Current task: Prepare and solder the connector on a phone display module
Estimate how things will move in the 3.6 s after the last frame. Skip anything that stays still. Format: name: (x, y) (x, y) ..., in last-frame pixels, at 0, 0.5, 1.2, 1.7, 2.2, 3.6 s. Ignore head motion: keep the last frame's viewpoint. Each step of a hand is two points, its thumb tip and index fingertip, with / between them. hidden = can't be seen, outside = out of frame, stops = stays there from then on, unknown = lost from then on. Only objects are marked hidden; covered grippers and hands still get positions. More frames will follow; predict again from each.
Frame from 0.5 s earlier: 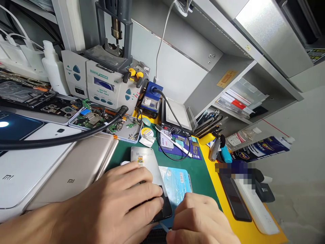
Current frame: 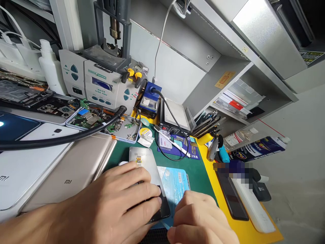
silver-backed phone display module: (150, 182) (149, 182) (152, 189) (152, 197) (160, 207) (142, 190)
gold-handled craft knife: hidden hidden (230, 153) (197, 148) (176, 151) (169, 167)
left hand: (153, 217)/(160, 217) (153, 216)/(163, 214) (151, 212)/(167, 218) (150, 219)/(169, 229) (152, 239)/outside (145, 166)/(145, 150)

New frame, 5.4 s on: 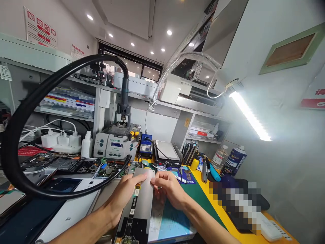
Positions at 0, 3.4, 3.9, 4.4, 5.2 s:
silver-backed phone display module: (138, 209) hidden hidden hidden (152, 199)
flat blue and white box: (168, 220) (168, 216) (169, 213) (175, 210) (175, 210)
right hand: (150, 181)/(155, 187) (180, 209)/(173, 193) (180, 210)/(174, 193) (161, 178)/(159, 181) (161, 174)/(165, 192)

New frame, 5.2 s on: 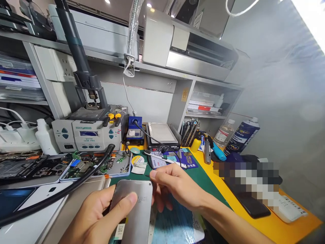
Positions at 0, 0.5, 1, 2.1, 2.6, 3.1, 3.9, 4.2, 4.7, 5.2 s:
silver-backed phone display module: (133, 216) (136, 220) (137, 222) (139, 222) (137, 221) (131, 236) stops
small white wiping cloth: (139, 169) (139, 169) (139, 169) (136, 171) (136, 169) (135, 185) (131, 192) (130, 187) (131, 190) (131, 195)
left hand: (138, 197)/(141, 201) (139, 183)/(139, 177) (138, 186)/(134, 187) (134, 188)/(135, 192) (130, 189)/(134, 188) (136, 182)/(136, 186) (139, 185)/(140, 193) (137, 178)/(143, 181) (130, 181)/(138, 185) (127, 183)/(135, 189)
right hand: (146, 174)/(156, 197) (145, 179)/(154, 196) (163, 152)/(167, 160) (144, 179)/(137, 173) (146, 164)/(142, 163) (137, 181)/(137, 173) (133, 188)/(134, 184) (131, 191)/(132, 194) (137, 188)/(132, 183) (142, 209)/(132, 169)

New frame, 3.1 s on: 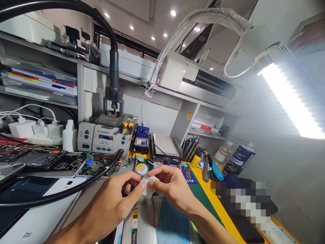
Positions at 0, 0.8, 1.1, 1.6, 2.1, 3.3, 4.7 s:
small white wiping cloth: (148, 186) (147, 189) (146, 185) (147, 188) (146, 192) (151, 184) (150, 193)
left hand: (145, 185)/(143, 190) (149, 187)/(148, 195) (148, 181)/(151, 185) (143, 182)/(147, 188) (140, 184)/(144, 191) (147, 188)/(149, 194) (140, 210)/(149, 185)
right hand: (148, 184)/(147, 177) (145, 188)/(143, 187) (145, 190)/(141, 195) (148, 189)/(142, 185) (149, 209)/(143, 173) (146, 190)/(138, 187) (160, 199)/(151, 202)

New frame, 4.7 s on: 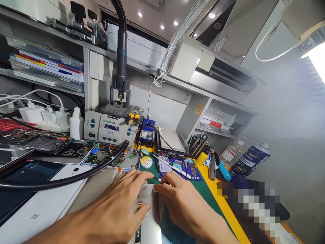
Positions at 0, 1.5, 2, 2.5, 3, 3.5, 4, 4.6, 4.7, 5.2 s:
silver-backed phone display module: (147, 220) (146, 223) (146, 225) (146, 226) (146, 227) (145, 226) stops
small white wiping cloth: (155, 188) (152, 189) (152, 188) (151, 185) (150, 184) (161, 177) (158, 183) stops
right hand: (165, 194)/(156, 197) (159, 191)/(155, 192) (158, 191)/(155, 192) (158, 189)/(155, 192) (154, 189)/(152, 191) (162, 180)/(163, 183) (156, 185)/(156, 189) (154, 186)/(154, 188) (154, 185)/(154, 188) (158, 186)/(155, 189)

